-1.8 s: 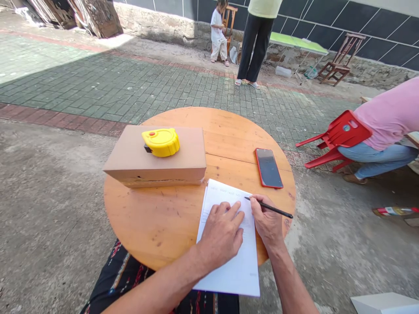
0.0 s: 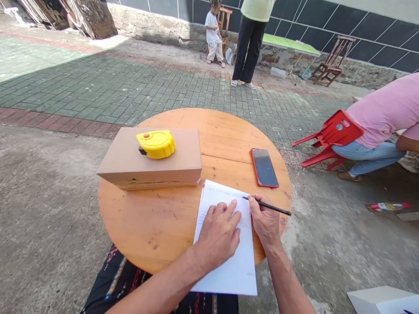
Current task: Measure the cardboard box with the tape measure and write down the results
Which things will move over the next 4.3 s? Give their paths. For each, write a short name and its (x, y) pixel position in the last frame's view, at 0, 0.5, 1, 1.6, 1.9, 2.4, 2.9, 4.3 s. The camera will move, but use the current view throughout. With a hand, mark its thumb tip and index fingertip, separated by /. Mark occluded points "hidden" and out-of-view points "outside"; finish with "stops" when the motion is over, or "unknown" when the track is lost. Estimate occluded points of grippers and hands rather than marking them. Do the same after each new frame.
black pen: (267, 205) (267, 205) (270, 207) (270, 207) (274, 210) (272, 207) (270, 207) (265, 200)
right hand: (252, 197)/(249, 200) (252, 197)/(249, 200) (254, 198)/(251, 201) (253, 197)/(250, 201) (257, 198)/(254, 202) (256, 197)/(252, 201) (255, 197)/(252, 200) (258, 195)/(254, 189)

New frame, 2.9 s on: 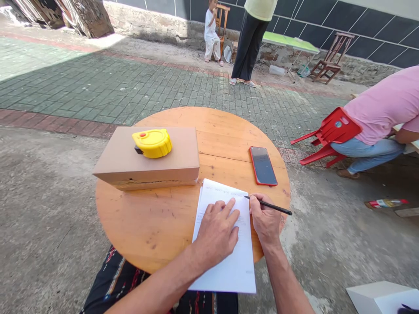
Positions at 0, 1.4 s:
right hand: (253, 196)/(250, 199) (256, 194)/(252, 187)

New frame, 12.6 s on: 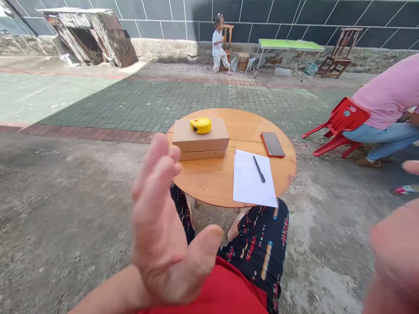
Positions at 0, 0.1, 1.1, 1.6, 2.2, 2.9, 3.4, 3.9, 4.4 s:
yellow tape measure: (200, 126) (200, 126) (200, 126) (200, 126) (200, 123) (231, 114) (233, 133) stops

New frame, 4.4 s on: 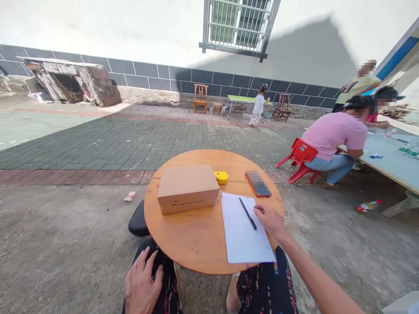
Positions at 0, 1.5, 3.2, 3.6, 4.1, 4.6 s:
yellow tape measure: (221, 177) (225, 196) (260, 268) (240, 190) (243, 187) (233, 184)
brown cardboard box: (188, 188) (186, 199) (183, 212) stops
left hand: (157, 263)/(156, 252) (155, 215)/(153, 203) (143, 249)/(139, 265) (149, 197)/(144, 205) (152, 194)/(147, 202) (169, 159)/(168, 167)
right hand: (256, 210)/(254, 211) (228, 190)/(221, 191) (256, 261)/(248, 241) (235, 187)/(237, 193) (239, 183)/(238, 189) (232, 179)/(224, 182)

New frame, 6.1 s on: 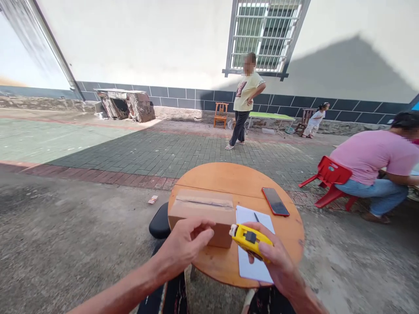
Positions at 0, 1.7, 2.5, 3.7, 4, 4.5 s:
yellow tape measure: (252, 240) (257, 200) (248, 200) (246, 202) (250, 205) (228, 278)
left hand: (212, 231)/(216, 227) (180, 195)/(173, 203) (181, 194)/(174, 202) (181, 194)/(174, 200) (178, 180)/(174, 186) (198, 184)/(194, 189)
right hand: (258, 242)/(242, 228) (252, 197)/(249, 199) (242, 199)/(235, 201) (238, 203)/(233, 202) (240, 203)/(235, 202) (224, 254)/(214, 259)

